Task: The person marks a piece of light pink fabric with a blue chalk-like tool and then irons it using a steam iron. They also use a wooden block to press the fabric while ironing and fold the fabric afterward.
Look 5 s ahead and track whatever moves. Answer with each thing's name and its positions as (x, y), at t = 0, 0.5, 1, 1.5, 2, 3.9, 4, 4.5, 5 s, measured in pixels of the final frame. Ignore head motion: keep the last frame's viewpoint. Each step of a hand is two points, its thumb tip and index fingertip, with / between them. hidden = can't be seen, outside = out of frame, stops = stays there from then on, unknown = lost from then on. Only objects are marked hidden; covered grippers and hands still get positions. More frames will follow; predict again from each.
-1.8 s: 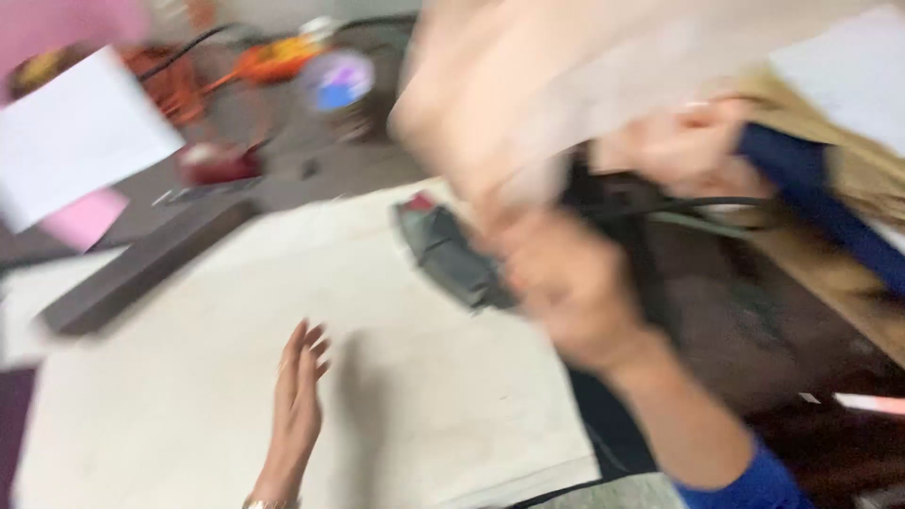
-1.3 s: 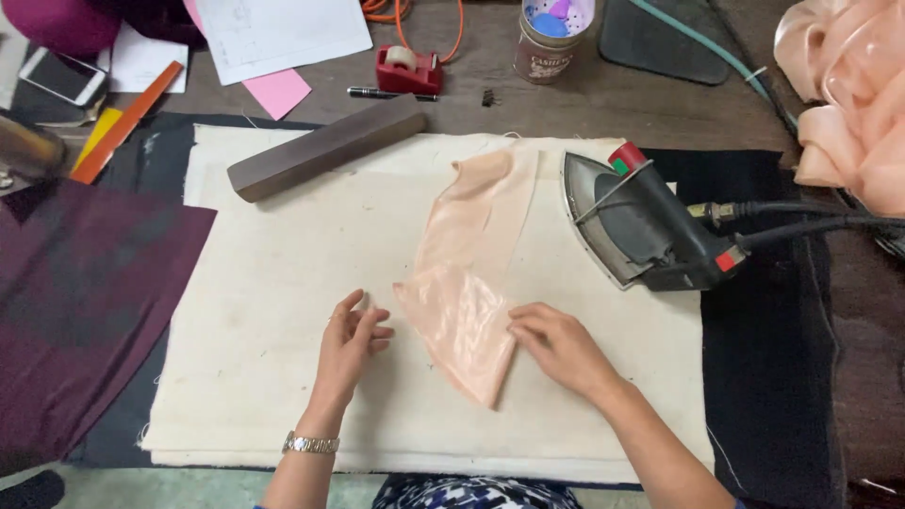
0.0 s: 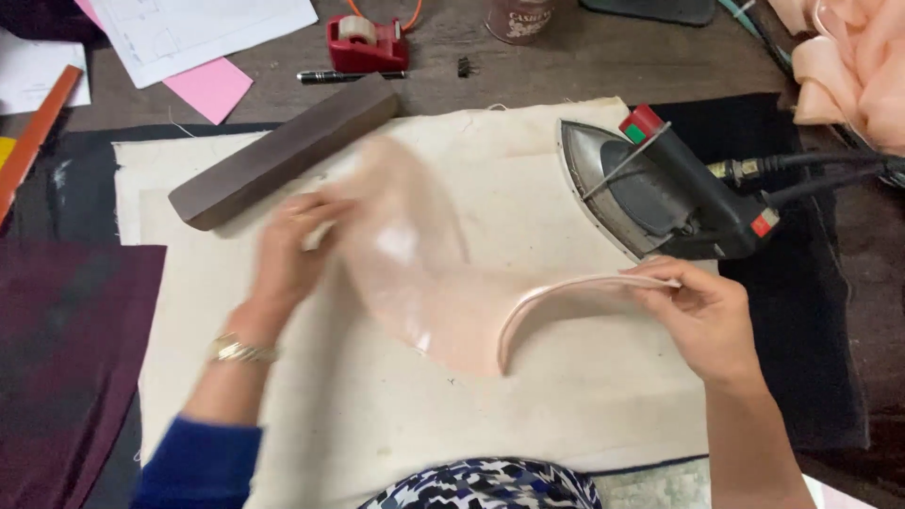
light pink curved fabric piece: (452, 311) (335, 354) (375, 292) (373, 261) (394, 339) (352, 280) stops
blue tailor's chalk: hidden hidden hidden hidden hidden outside outside outside (491, 44)
left hand: (337, 227)/(354, 207) (101, 316)/(114, 317) (227, 342)/(221, 339) (160, 280)/(186, 268) (146, 331)/(151, 280) unknown
right hand: (632, 290)/(631, 282) (600, 277)/(602, 278) (568, 290)/(573, 282) (624, 214)/(619, 199) (658, 166)/(628, 135) outside outside outside (519, 46)/(540, 38)

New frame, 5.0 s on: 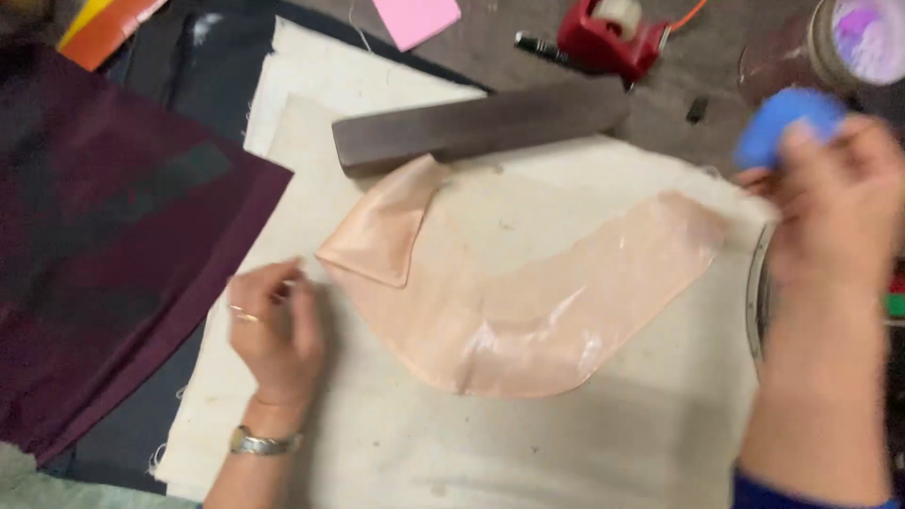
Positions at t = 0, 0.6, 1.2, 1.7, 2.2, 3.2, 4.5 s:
blue tailor's chalk: (786, 127) (525, 330) (515, 332) (528, 310) (514, 332) (524, 335) (525, 307)
left hand: (298, 289)/(302, 276) (472, 343)/(481, 335) (478, 344)/(478, 336) (478, 347)/(476, 340) (478, 342)/(482, 339) (480, 374)/(485, 361) (479, 374)/(486, 361)
right hand: (796, 135)/(824, 137) (522, 334)/(531, 339) (513, 341)/(520, 344) (527, 315)/(536, 321) (514, 337)/(522, 343) (525, 336)/(534, 342) (527, 310)/(537, 320)

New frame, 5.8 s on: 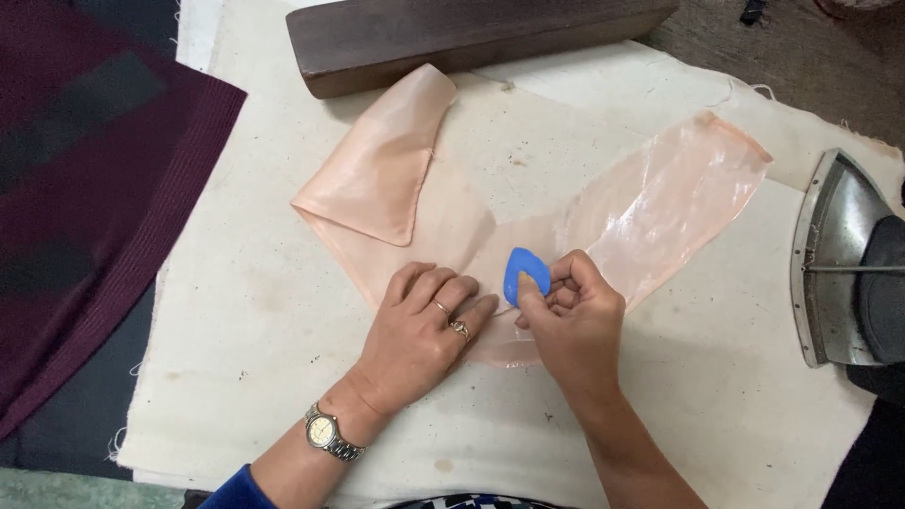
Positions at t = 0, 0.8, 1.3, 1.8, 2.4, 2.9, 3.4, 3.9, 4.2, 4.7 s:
light pink curved fabric piece: (492, 280) (508, 285) (493, 297) (493, 297) (493, 297) (477, 289) (473, 278) (489, 284) (494, 276) (472, 263)
blue tailor's chalk: (526, 277) (634, 209) outside outside outside outside outside outside (826, 71) (595, 239)
left hand: (491, 312)/(490, 301) (463, 283)/(470, 253) (327, 197)/(297, 140) (320, 211)/(301, 143) (278, 178)/(261, 137) (342, 272)/(285, 221) (333, 241)/(303, 206) (457, 274)/(429, 215) (470, 291)/(454, 247) (563, 304)/(582, 272)
right hand: (524, 290)/(535, 292) (638, 213)/(648, 221) outside outside (777, 125)/(773, 120) outside outside outside (822, 83)/(876, 57) (598, 240)/(616, 248)

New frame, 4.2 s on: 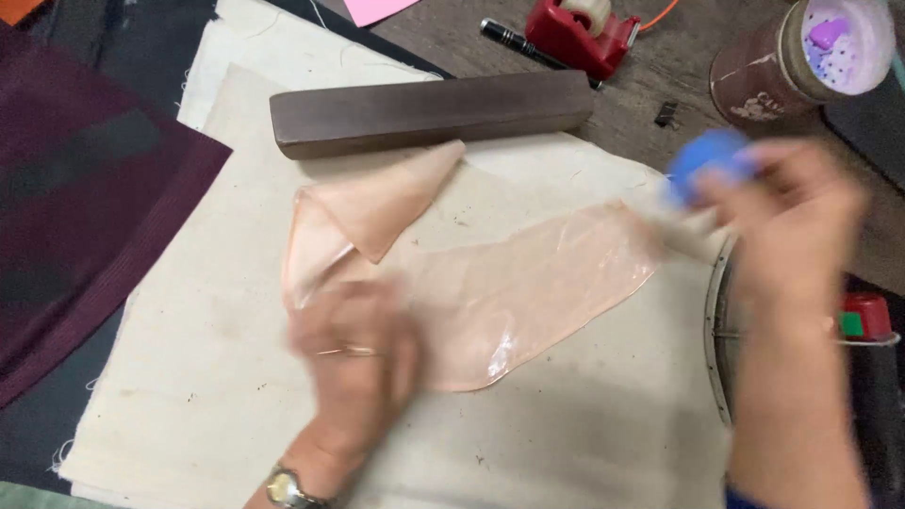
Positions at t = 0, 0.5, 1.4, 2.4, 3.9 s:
light pink curved fabric piece: (431, 314) (416, 301) (416, 301) (406, 308) (393, 302)
blue tailor's chalk: (708, 165) (525, 288) (514, 288) (445, 266) (399, 197)
left hand: (401, 324)/(388, 284) (490, 344)/(508, 316) (491, 349)/(510, 316) (299, 254)/(309, 212) (255, 195)/(210, 167)
right hand: (703, 175)/(739, 160) (525, 289)/(539, 297) (508, 289)/(524, 301) (446, 264)/(456, 270) (392, 198)/(395, 184)

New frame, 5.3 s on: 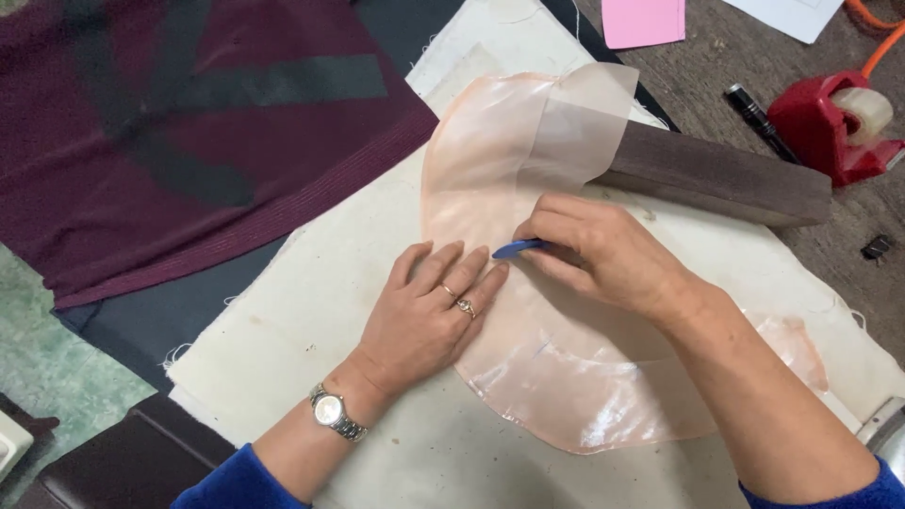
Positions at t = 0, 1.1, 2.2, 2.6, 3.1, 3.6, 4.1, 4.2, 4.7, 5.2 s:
light pink curved fabric piece: (549, 346) (549, 346) (549, 346) (549, 346) (549, 346) (549, 346) (558, 368) (563, 383) (606, 400) (574, 370)
blue tailor's chalk: (519, 247) (554, 245) (516, 255) (503, 260) outside outside stops
left hand: (489, 303)/(503, 269) (488, 300)/(501, 268) (488, 307)/(504, 271) (487, 305)/(502, 272) (489, 306)/(509, 273) (486, 345)/(503, 308) (482, 371)/(503, 363) (487, 389)/(503, 382) (532, 326)/(490, 345) (515, 298)/(485, 319)
right hand: (521, 256)/(515, 248) (561, 254)/(561, 253) (528, 260)/(526, 256) (537, 262)/(534, 264) outside outside (758, 417)/(755, 388) (768, 433)/(761, 411) outside/(735, 492) outside

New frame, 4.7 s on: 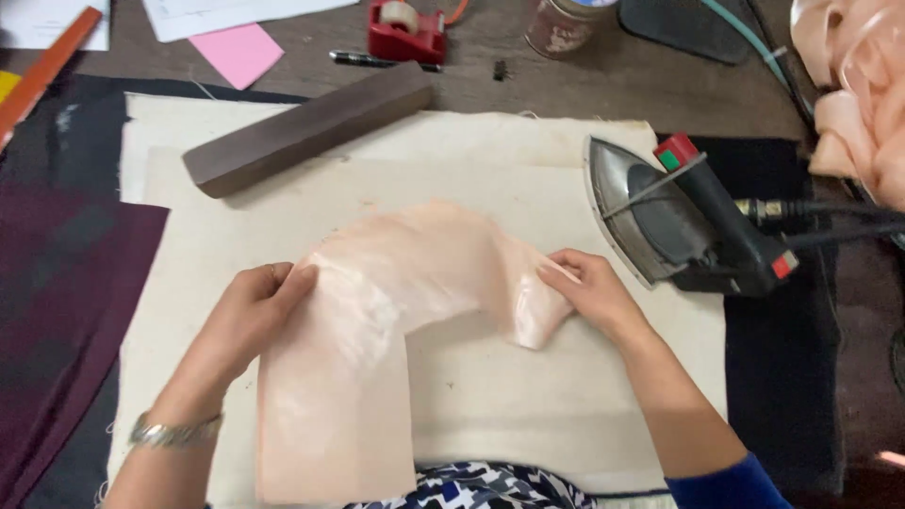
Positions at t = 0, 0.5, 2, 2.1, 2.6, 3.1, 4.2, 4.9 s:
light pink curved fabric piece: (389, 276) (372, 277) (356, 277) stops
steam iron: (672, 215) (672, 215) (621, 328) (610, 322) (623, 336) (683, 333) (538, 276) (436, 254)
left hand: (307, 271)/(305, 306) (290, 265)/(288, 294) (434, 265)/(443, 242) (426, 267)/(433, 249) (418, 266)/(427, 247) (419, 268)/(431, 241) (331, 278)/(331, 249) (273, 334)/(252, 318)
right hand: (542, 269)/(539, 265) (699, 204)/(703, 202) (617, 297)/(633, 316) (603, 286)/(628, 313) (611, 307)/(632, 328) (685, 298)/(721, 351) (498, 246)/(536, 268) (359, 256)/(422, 245)

